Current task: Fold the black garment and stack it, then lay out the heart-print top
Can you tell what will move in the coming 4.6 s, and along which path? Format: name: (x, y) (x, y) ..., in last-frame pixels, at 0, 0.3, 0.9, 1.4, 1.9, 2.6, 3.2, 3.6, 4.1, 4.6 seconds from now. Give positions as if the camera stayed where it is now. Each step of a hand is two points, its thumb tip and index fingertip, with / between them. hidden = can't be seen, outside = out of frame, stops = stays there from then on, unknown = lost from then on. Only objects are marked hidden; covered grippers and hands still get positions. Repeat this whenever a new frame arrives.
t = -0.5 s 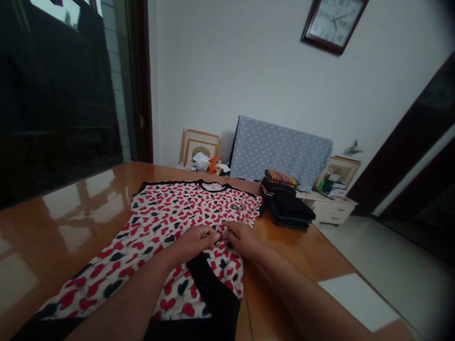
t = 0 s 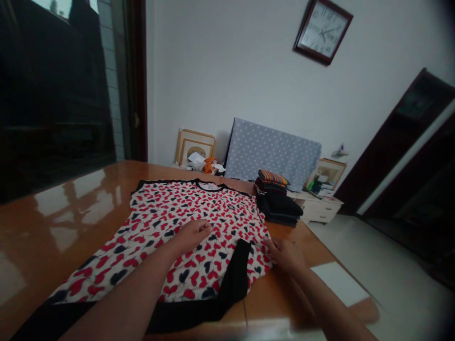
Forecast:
heart-print top with black trim: (185, 237) (185, 236) (196, 237) (198, 241) (198, 244) (201, 254) (199, 252) (199, 263) stops
left hand: (213, 229)/(209, 235) (214, 231)/(211, 235) (215, 239)/(214, 238) (211, 252)/(212, 247) (74, 264)/(77, 268) (64, 279)/(59, 277) unknown
right hand: (266, 238)/(272, 253) (256, 243)/(252, 240) (290, 262)/(292, 284) (262, 280)/(261, 282) (261, 282)/(261, 280) (290, 287)/(294, 280) (295, 305)/(293, 293) (293, 303)/(293, 295) (266, 297)/(267, 302) (249, 288)/(250, 277)

